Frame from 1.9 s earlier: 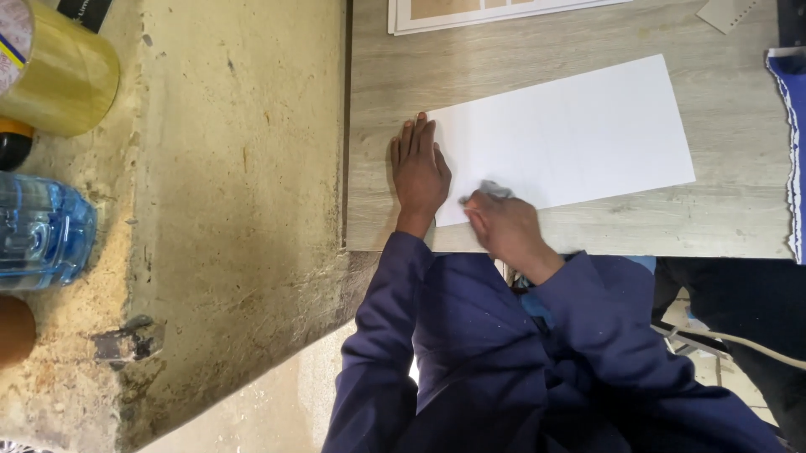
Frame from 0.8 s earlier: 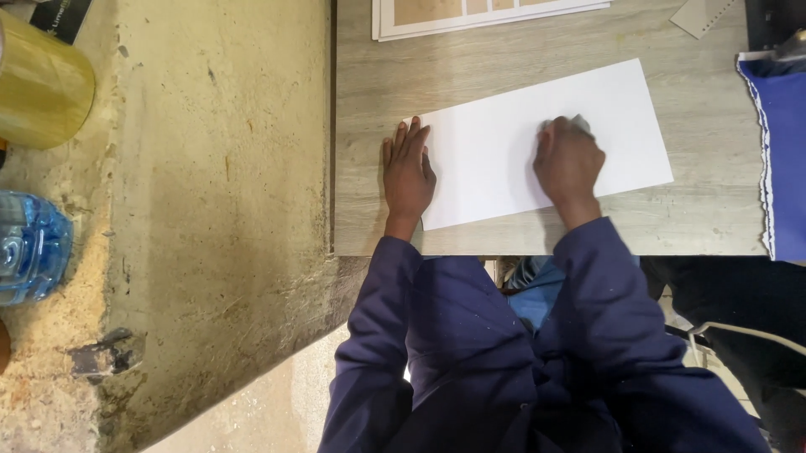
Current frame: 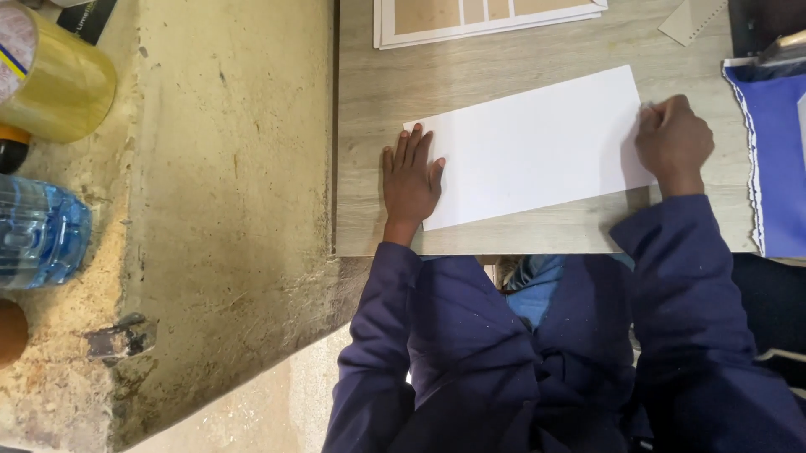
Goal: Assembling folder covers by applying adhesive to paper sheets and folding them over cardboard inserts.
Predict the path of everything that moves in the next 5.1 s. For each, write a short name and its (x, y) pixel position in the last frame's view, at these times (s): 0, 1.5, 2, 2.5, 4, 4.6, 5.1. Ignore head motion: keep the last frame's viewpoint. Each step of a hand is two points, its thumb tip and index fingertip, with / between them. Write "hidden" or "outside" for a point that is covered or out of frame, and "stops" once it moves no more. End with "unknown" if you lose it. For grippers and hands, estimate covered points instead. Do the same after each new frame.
gray cloth rag: (652, 113) (391, 189) (425, 197) (427, 196) (425, 195) (500, 210) (440, 15)
white folder cover with cardboard inserts: (529, 147) (581, 179) (574, 69) outside (495, 6) outside outside
left hand: (440, 160)/(429, 134) (373, 183)/(377, 173) (397, 190)/(407, 183) (398, 188)/(409, 180) (400, 186)/(410, 178) (480, 200)/(488, 179) (436, 163)/(427, 146)
right hand: (644, 108)/(653, 116) (532, 245)/(507, 219) unknown

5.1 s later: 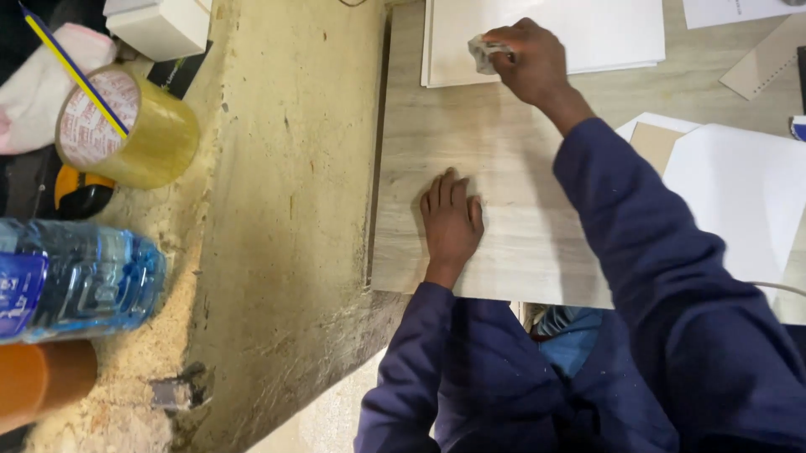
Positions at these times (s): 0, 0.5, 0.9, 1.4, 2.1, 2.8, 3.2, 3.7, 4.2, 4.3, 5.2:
gray cloth rag: (486, 53) (455, 74) (454, 63) (462, 77) (639, 48) stops
white folder cover with cardboard inserts: (720, 195) (720, 195) (720, 195) (720, 195) (720, 195) (652, 246) (576, 317) (588, 345) (669, 372) (672, 374) (648, 335)
left hand: (474, 197)/(466, 180) (472, 193)/(463, 177) (473, 192)/(464, 176) (474, 193)/(465, 176) (478, 201)/(469, 184) (544, 347)/(538, 328) (512, 330)/(515, 320) (532, 345)/(531, 328) (617, 374)/(595, 377) (628, 382)/(614, 372) (480, 300)/(486, 289)
right hand: (495, 53)/(484, 37) (458, 81)/(444, 74) (464, 71)/(445, 69) (468, 86)/(451, 81) (662, 87)/(687, 43) (688, 191)/(732, 155) (590, 260)/(618, 220) (615, 283)/(618, 246) (680, 283)/(648, 250) (674, 281)/(650, 250) outside/(718, 241)

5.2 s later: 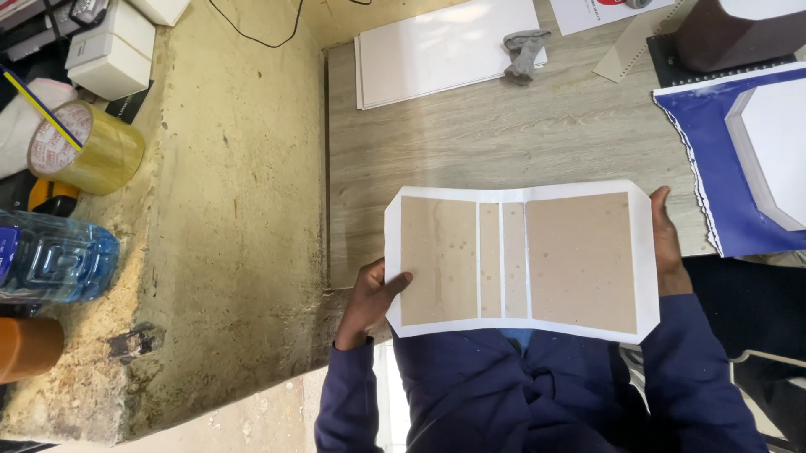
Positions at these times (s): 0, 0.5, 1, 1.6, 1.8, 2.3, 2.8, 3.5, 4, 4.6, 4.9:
white folder cover with cardboard inserts: (520, 262) (510, 265) (503, 256) (487, 207) (485, 209) (482, 211) stops
left hand: (410, 273)/(416, 265) (388, 246)/(393, 240) (395, 234)/(399, 216) (388, 189)/(381, 177) (389, 186)/(383, 174) (412, 177)/(417, 166) (457, 170)/(458, 167) (464, 190)/(466, 166) (462, 191)/(468, 176) (443, 191)/(426, 167) (440, 189)/(427, 174)
right hand: (665, 186)/(601, 196) (608, 209)/(603, 207) (588, 196)/(584, 185) (551, 148)/(553, 139) (543, 161)/(547, 142) (470, 186)/(483, 151) (470, 187)/(474, 161) (476, 188)/(478, 186) (467, 183)/(495, 156) (493, 182)/(506, 158) (492, 180)/(520, 154)

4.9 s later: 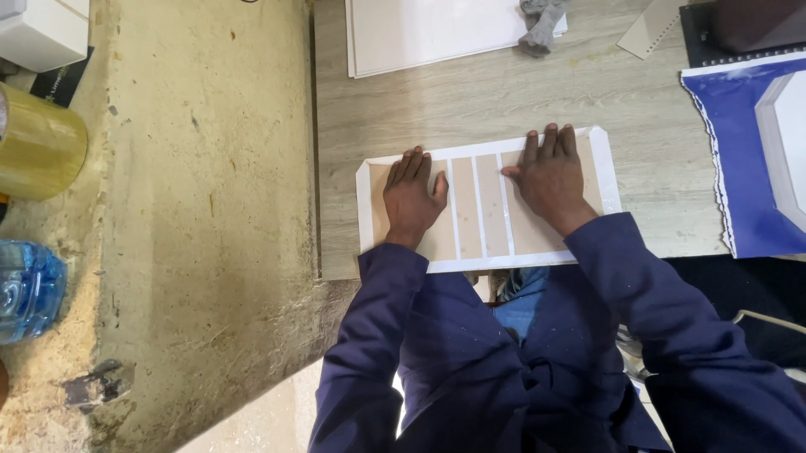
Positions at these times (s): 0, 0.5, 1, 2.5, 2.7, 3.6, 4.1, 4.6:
gray cloth rag: (540, 24) (540, 24) (540, 24) (440, 151) (456, 129) (468, 146) (572, 88) (582, 93)
white folder cover with cardboard inserts: (489, 205) (488, 205) (490, 203) (492, 207) (491, 205) (486, 209) (493, 211) (483, 243)
left hand: (443, 173)/(430, 156) (436, 180)/(418, 148) (427, 175)/(413, 159) (426, 176)/(413, 155) (427, 176)/(415, 158) (421, 179)/(417, 204) (472, 232)/(454, 257) (458, 299)/(444, 287)
right hand: (502, 165)/(533, 136) (523, 165)/(548, 129) (529, 159)/(557, 146) (439, 164)/(441, 150) (457, 135)/(461, 127) (474, 160)/(477, 150) (544, 124)/(567, 78) (496, 186)/(509, 178)

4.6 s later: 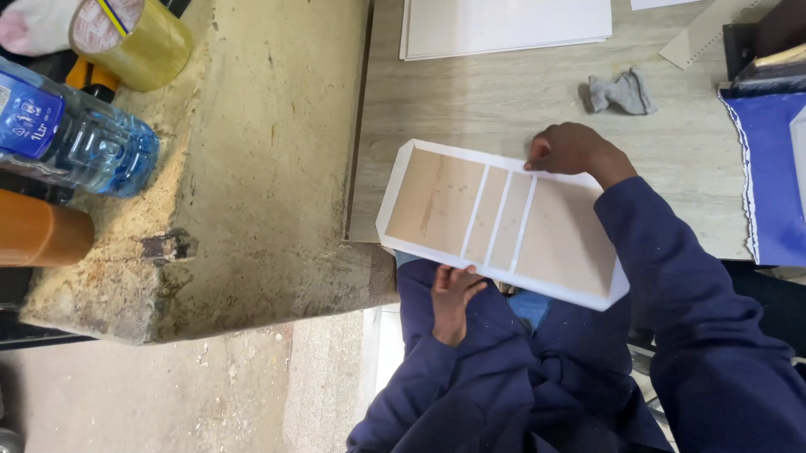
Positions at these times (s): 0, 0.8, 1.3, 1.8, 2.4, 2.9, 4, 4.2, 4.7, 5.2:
white folder cover with cardboard inserts: (506, 223) (508, 221) (533, 169) (524, 184) (520, 189) stops
left hand: (475, 274)/(463, 263) (451, 244)/(445, 228) (489, 269)/(481, 251) (413, 163)/(395, 137) (422, 152)/(416, 142) (484, 143)/(472, 137) (461, 147)/(462, 142) (463, 145)/(464, 144) (466, 158)/(476, 136) (475, 163)/(491, 153)
right hand: (526, 168)/(538, 164) (451, 180)/(426, 160) (547, 78)/(557, 57) (625, 135)/(620, 121) (601, 140)/(608, 131) (499, 163)/(516, 134) (501, 158)/(512, 137) (502, 158)/(513, 139) (501, 159)/(512, 149) (504, 161)/(514, 151)

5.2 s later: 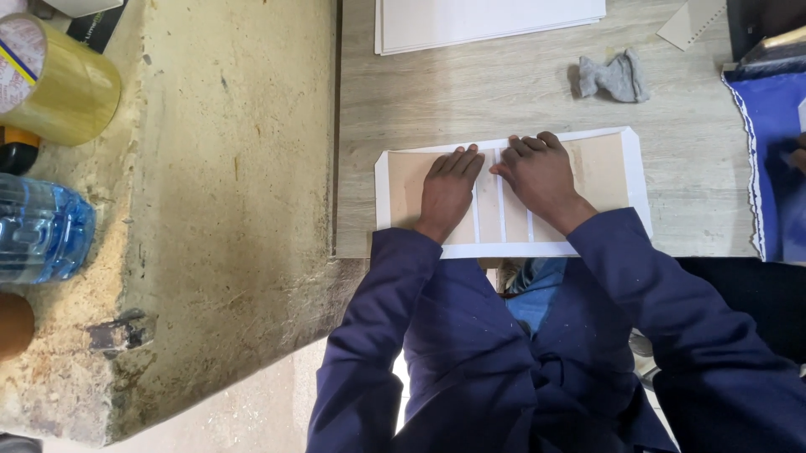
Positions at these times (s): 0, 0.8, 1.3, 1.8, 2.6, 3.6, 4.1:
gray cloth rag: (612, 77) (612, 77) (612, 77) (612, 77) (596, 69) (476, 143) (458, 146)
left hand: (466, 168)/(482, 157) (460, 169)/(463, 155) (453, 170)/(463, 154) (448, 171)/(435, 150) (438, 169)/(432, 145) (428, 167)/(432, 156) (429, 168)/(431, 148)
right hand: (496, 166)/(506, 154) (509, 163)/(521, 155) (513, 158)/(547, 140) (534, 156)/(575, 120) (597, 82)/(601, 68) (481, 148)/(484, 139) (461, 155)/(461, 146)

